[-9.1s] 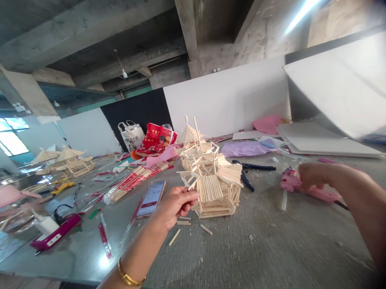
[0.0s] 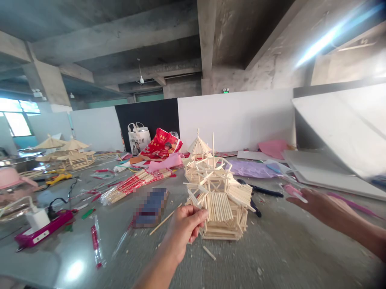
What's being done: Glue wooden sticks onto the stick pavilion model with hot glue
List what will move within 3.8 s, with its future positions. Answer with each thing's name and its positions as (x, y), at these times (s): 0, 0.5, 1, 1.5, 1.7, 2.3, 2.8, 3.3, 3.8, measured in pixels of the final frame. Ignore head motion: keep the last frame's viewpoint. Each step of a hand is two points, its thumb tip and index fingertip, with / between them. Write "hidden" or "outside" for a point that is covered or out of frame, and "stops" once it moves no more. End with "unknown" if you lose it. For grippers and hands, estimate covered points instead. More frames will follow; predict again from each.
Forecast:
pink hot glue gun: hidden (280, 196) (279, 198) (279, 200) (279, 200) (280, 201) (279, 201) (279, 204) (279, 204)
wooden stick: (200, 201) (201, 200) (201, 199) (201, 199) (201, 199) (202, 199) (201, 200) (204, 198) (204, 194)
left hand: (210, 210)/(204, 221) (209, 210)/(203, 219) (209, 210)/(203, 217) (209, 208)/(202, 216) (208, 207)/(203, 217) (209, 209)/(203, 217) (206, 207)/(204, 218) (202, 198)/(198, 207) (199, 201)/(211, 198)

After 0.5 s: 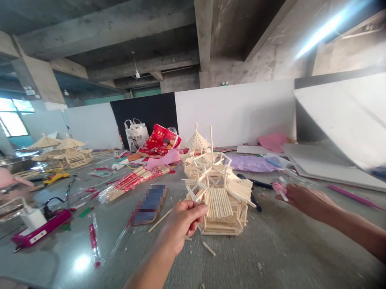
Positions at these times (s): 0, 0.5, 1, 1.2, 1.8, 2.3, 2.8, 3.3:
pink hot glue gun: (280, 189) (279, 192) (279, 194) (280, 194) (280, 194) (279, 195) (279, 198) (279, 198)
left hand: (208, 207)/(202, 216) (208, 206)/(201, 214) (208, 204)/(201, 213) (207, 204)/(201, 214) (208, 205)/(202, 214) (205, 203)/(203, 215) (201, 195)/(196, 203) (197, 198)/(210, 194)
right hand: (282, 196)/(290, 196) (283, 200)/(289, 199) (279, 202)/(289, 200) (279, 202)/(289, 201) (280, 202)/(289, 201) (281, 203)/(288, 200) stops

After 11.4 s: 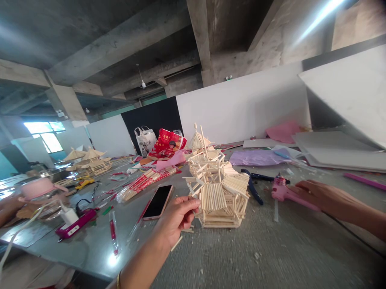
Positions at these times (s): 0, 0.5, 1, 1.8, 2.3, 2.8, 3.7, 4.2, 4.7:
short wooden stick: (198, 201) (198, 200) (198, 199) (179, 228) (177, 222) (195, 216) (200, 210) stops
left hand: (201, 201)/(197, 206) (202, 200)/(197, 205) (201, 199)/(197, 205) (180, 219)/(178, 226) (170, 232)/(170, 237) (193, 219)/(192, 227) (199, 215)/(199, 222) (200, 214)/(200, 219) (202, 214)/(201, 218)

